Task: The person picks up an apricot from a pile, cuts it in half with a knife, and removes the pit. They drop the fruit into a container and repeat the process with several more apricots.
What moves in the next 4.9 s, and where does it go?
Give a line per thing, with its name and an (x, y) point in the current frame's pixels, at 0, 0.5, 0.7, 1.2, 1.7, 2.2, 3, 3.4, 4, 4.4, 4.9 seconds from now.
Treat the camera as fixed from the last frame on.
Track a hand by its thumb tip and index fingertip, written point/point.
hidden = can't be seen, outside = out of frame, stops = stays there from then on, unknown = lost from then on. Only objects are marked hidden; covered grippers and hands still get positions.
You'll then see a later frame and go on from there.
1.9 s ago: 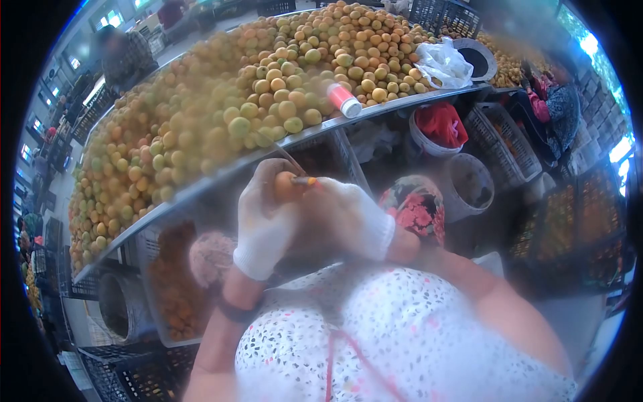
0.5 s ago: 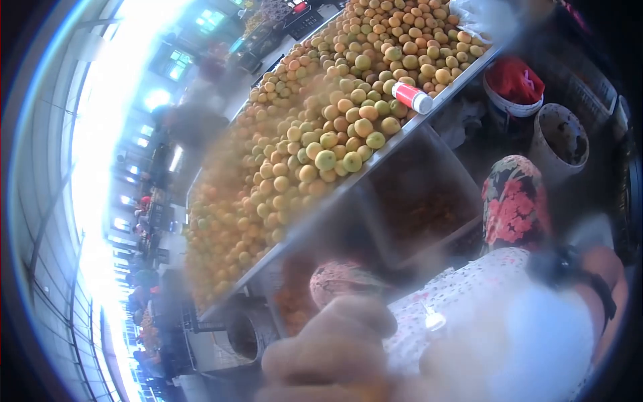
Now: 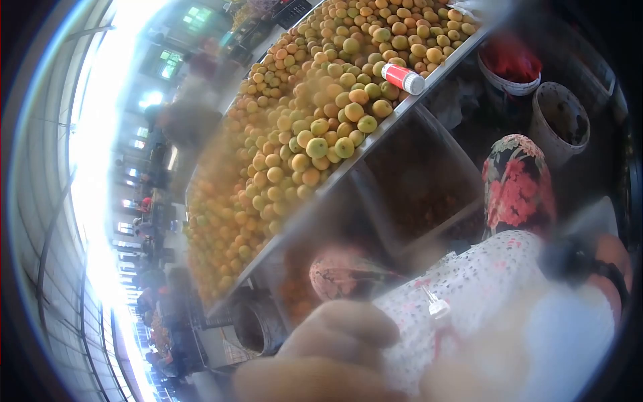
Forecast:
red-handled curved knife: hidden (378, 208) (387, 210) (369, 214) (370, 204) (380, 207) (394, 211) (407, 197) (428, 210) (405, 182) (346, 178)
orange apricot: hidden (359, 210) (361, 208) (336, 215) (330, 215) (351, 176) (358, 191) (375, 178) (359, 185) (395, 220) hidden
left hand: outside/(396, 376) (373, 244)/(348, 166) (366, 244)/(351, 169) (337, 246)/(330, 168) (336, 238)/(328, 177) (314, 195)/(367, 162) (348, 212)/(378, 194) (381, 195)/(387, 165) (329, 205)/(368, 180) (396, 236)/(378, 177) (356, 209)/(380, 177)
right hand: (362, 388)/(353, 363) (404, 244)/(387, 214) (393, 240)/(389, 213) (398, 243)/(407, 254) (398, 246)/(409, 224) (396, 205)/(406, 192) (399, 232)/(398, 217) (420, 214)/(401, 199) (427, 237)/(423, 222) (401, 210)/(411, 206) (362, 199)/(370, 187)

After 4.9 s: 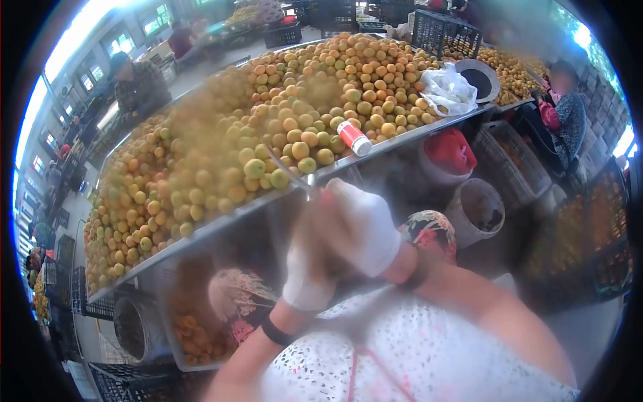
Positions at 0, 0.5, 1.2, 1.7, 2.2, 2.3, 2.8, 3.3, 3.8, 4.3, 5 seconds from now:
red-handled curved knife: (309, 189) (307, 169) (295, 214) (301, 245) (359, 213) (354, 203) (409, 153) (401, 201) (377, 171) (382, 156) (395, 159)
orange apricot: hidden hidden hidden hidden (336, 241) (320, 227) (299, 234) (303, 232) (306, 213) (321, 219) (325, 213)
left hand: (304, 219)/(328, 201) (304, 220)/(317, 196) (312, 222)/(338, 220) (326, 237)/(355, 237) (348, 239)/(359, 241) (324, 230)/(338, 224) (271, 216)/(306, 206) (302, 222)/(313, 224) (312, 207)/(318, 199) (326, 212)/(329, 199) (359, 239)/(356, 182)
right hand: (317, 210)/(326, 203) (312, 195)/(318, 192) (314, 228)/(323, 216) (327, 249)/(334, 236) (350, 245)/(349, 234) (341, 231)/(343, 221) (381, 172)/(369, 174) (343, 194)/(339, 220) (329, 173)/(326, 190) (359, 145)/(363, 177) (387, 148)/(387, 167)

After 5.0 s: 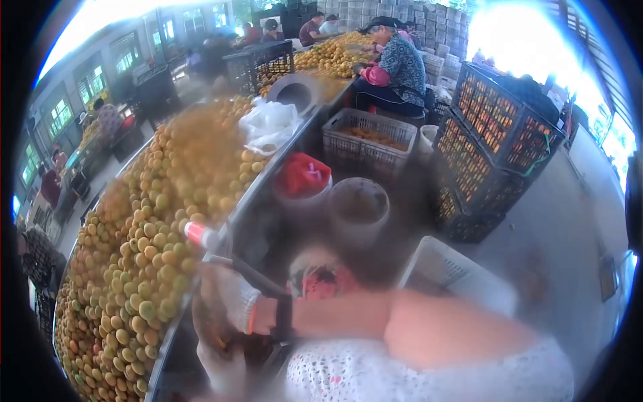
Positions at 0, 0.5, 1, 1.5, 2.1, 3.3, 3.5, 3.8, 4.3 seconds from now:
red-handled curved knife: (216, 261) (213, 331) (200, 348) (225, 310) (221, 343) (186, 359) (183, 357) (176, 354) (195, 361)
orange apricot: (196, 340) (194, 336) (186, 356) hidden hidden hidden hidden hidden hidden
orange apricot: hidden hidden hidden hidden hidden (174, 381) (170, 371) (170, 366) (169, 375)
left hand: (236, 342)/(199, 302) (195, 334)/(199, 315) (192, 355)/(185, 346) outside (103, 363)/(98, 357) (178, 385)/(164, 367) (178, 374)/(159, 359) (165, 372)/(163, 353) (155, 387)/(159, 361)
right hand: (206, 255)/(213, 274) (211, 331)/(197, 323) (208, 358)/(193, 354) (231, 324)/(230, 309) (230, 348)/(228, 341) (201, 375)/(205, 366) (192, 367)/(197, 362) (184, 361)/(192, 377) (213, 375)/(215, 371)

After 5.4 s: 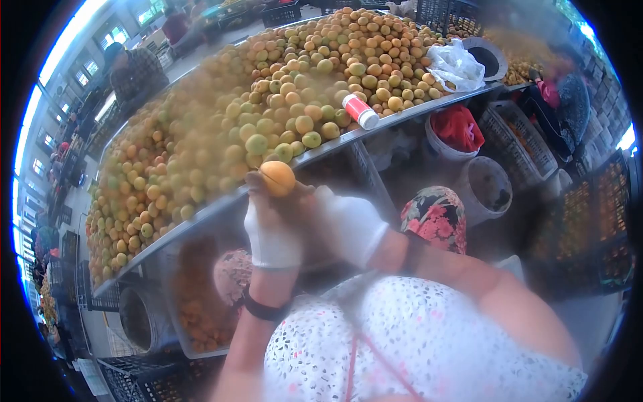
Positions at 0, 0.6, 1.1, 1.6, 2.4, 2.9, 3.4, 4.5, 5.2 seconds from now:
red-handled curved knife: (304, 190) (315, 202) (355, 162) (313, 171) (318, 154) (326, 181) (330, 179) (464, 190) (445, 177)
orange apricot: (276, 179) (283, 177) (302, 184) (305, 192) (310, 204) (308, 218) hidden (328, 224) (302, 195)
left hand: (250, 176)/(284, 168) (285, 190)/(299, 173) (306, 196)/(308, 181) (301, 205)/(327, 179) (294, 200)/(312, 195) (309, 228)/(317, 202) (342, 178)/(357, 167) (326, 218)/(331, 192) (316, 196)/(308, 190)
right hand: (311, 216)/(319, 205) (311, 218)/(318, 205) (351, 196)/(359, 181) (315, 198)/(323, 192) (317, 172)/(314, 176) (328, 188)/(326, 187) (344, 196)/(354, 189) (428, 168)/(419, 209) (410, 156)/(400, 179)

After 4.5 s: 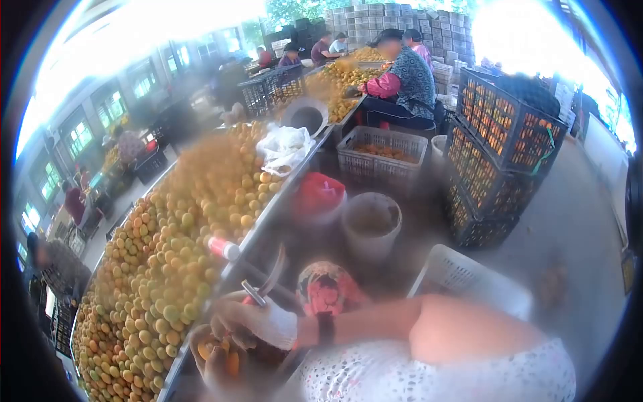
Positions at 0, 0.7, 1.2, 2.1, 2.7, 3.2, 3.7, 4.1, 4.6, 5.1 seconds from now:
red-handled curved knife: (257, 294) (259, 285) (241, 298) hidden hidden hidden hidden hidden (243, 327) (188, 341)
orange apricot: (216, 354) (207, 340) hidden hidden hidden hidden hidden hidden hidden hidden
red-blushed apricot: hidden hidden hidden hidden hidden hidden hidden hidden (118, 312) (171, 370)
left hand: (210, 352)/(206, 333) (214, 336)/(209, 334) outside (118, 334)/(118, 331) (112, 307)/(111, 310) (121, 282)/(116, 275) (124, 287)/(116, 277) (128, 293)/(121, 283) (121, 315)/(115, 304) (180, 376)/(165, 357)
right hand: (217, 303)/(230, 327) (229, 287)/(236, 304) (221, 306)/(227, 316) (239, 338)/(245, 336) (245, 339)/(253, 338) (232, 327)/(241, 326) (249, 323)/(257, 322) (252, 337)/(260, 334) (245, 339)/(252, 333) (199, 351)/(195, 346)

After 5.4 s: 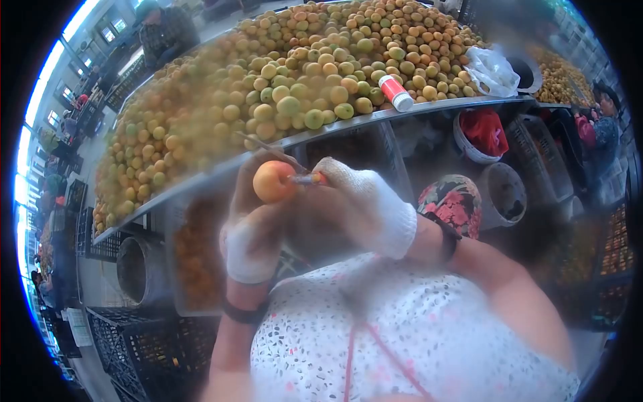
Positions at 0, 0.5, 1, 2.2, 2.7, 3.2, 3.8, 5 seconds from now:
red-handled curved knife: (304, 175) (316, 161) (302, 173) (315, 186) (309, 183) (316, 176) (359, 151) (355, 133)
red-blushed apricot: (274, 182) (281, 182) (237, 182) (274, 165) (278, 159) (300, 153) (300, 153) (313, 173)
left hand: (285, 208)/(276, 150) (291, 208)/(268, 157) (247, 194)/(237, 156) (244, 162)/(267, 144) (261, 168)/(292, 151) (281, 151)/(309, 152) (274, 156)/(315, 151) (295, 162)/(318, 157)
right hand: (313, 193)/(321, 189) (310, 185)/(301, 190) (314, 182)/(309, 191) (318, 204)/(320, 195) (308, 203)/(318, 192) (315, 195)/(326, 186) (342, 179)/(359, 166) (341, 157)/(345, 147)

